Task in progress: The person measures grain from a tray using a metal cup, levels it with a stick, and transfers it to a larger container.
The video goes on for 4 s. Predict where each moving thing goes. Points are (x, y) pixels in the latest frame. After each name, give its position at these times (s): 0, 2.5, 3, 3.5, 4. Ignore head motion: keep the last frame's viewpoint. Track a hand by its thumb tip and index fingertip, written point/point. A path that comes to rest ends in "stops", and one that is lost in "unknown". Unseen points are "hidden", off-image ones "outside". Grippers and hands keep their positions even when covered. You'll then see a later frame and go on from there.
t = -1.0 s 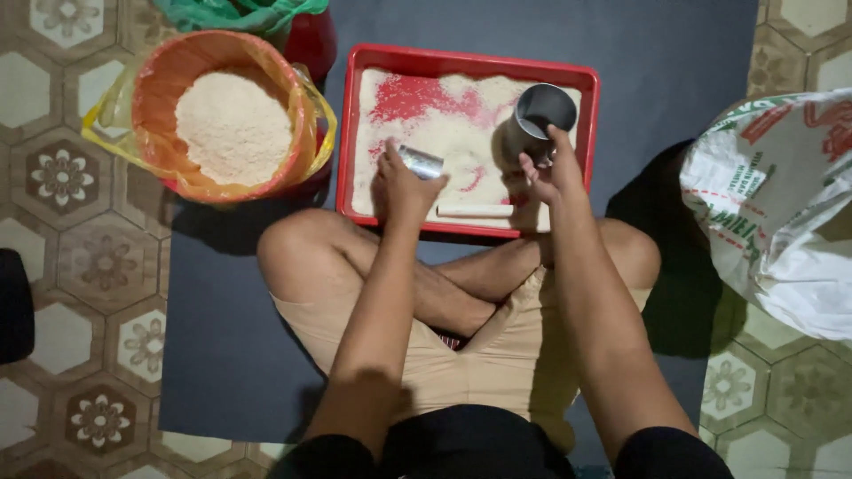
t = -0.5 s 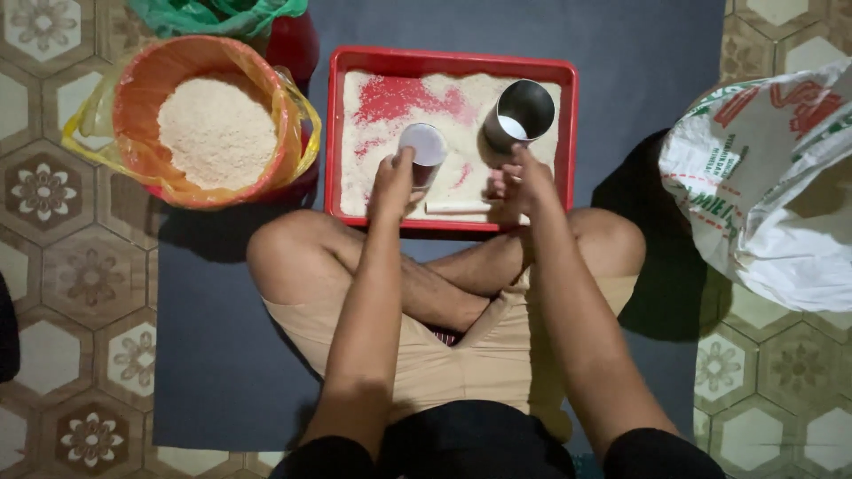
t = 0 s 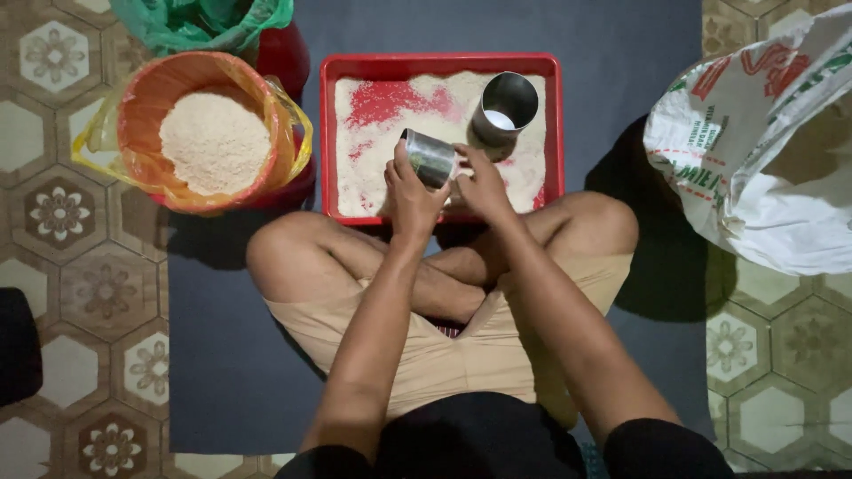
small shiny metal measuring cup: (429, 157) hidden hidden (784, 83) (505, 87)
left hand: (446, 184)/(399, 141) (443, 208)/(436, 196) (442, 213)/(431, 201) (438, 214)/(427, 203) (434, 212)/(424, 204)

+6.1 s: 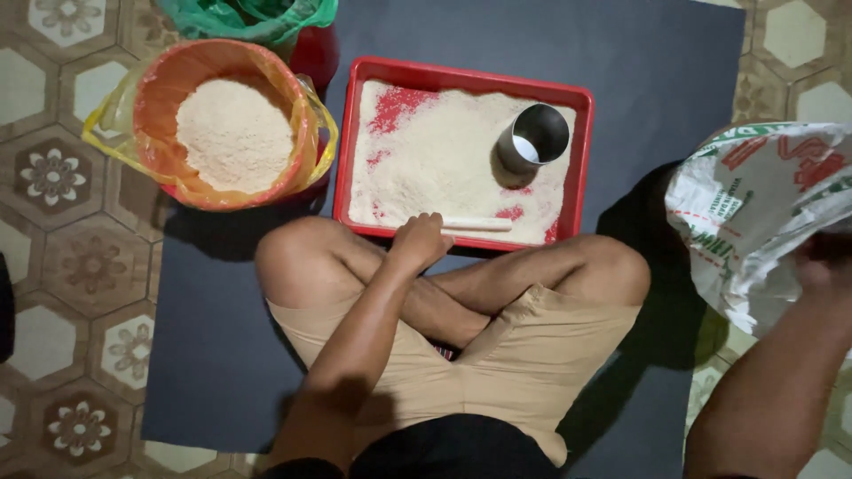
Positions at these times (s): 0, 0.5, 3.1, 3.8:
small shiny metal measuring cup: hidden (843, 249) hidden (807, 253)

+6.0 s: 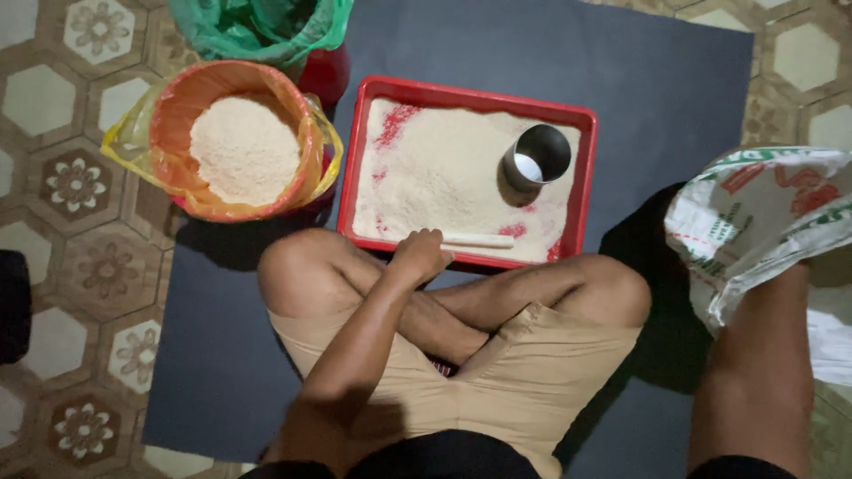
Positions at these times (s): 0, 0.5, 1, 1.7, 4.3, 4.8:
small shiny metal measuring cup: hidden (844, 259) (847, 297) (532, 142) hidden hidden

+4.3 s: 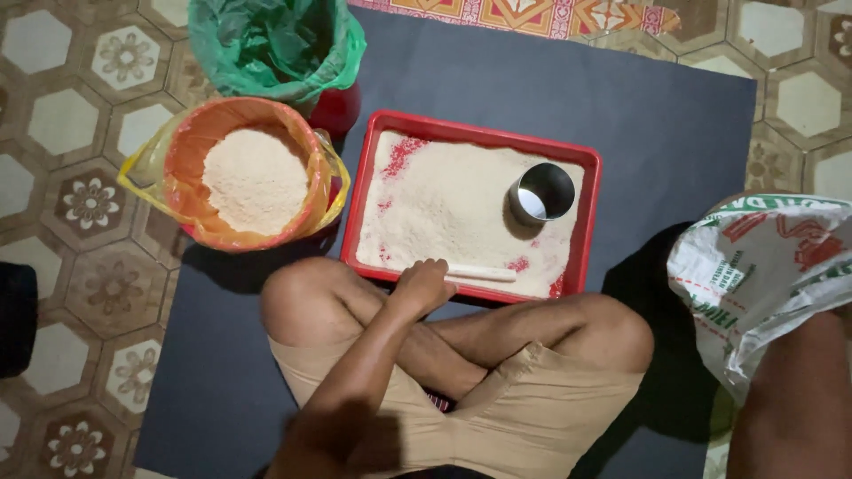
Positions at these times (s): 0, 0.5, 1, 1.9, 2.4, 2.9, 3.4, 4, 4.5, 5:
small shiny metal measuring cup: hidden hidden (827, 302) (819, 384) (588, 233) (541, 213) (528, 210) (511, 212) stops
left hand: (454, 286)/(440, 275) (453, 291)/(441, 278) (437, 293)/(426, 285) (446, 293)/(435, 280) stops

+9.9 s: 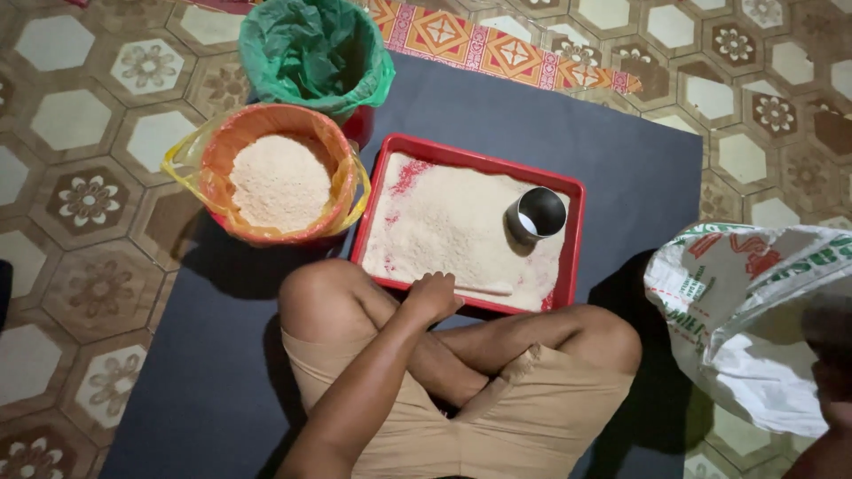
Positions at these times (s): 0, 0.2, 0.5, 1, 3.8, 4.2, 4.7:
small shiny metal measuring cup: hidden (807, 306) (658, 255) (538, 214) hidden hidden (803, 294)

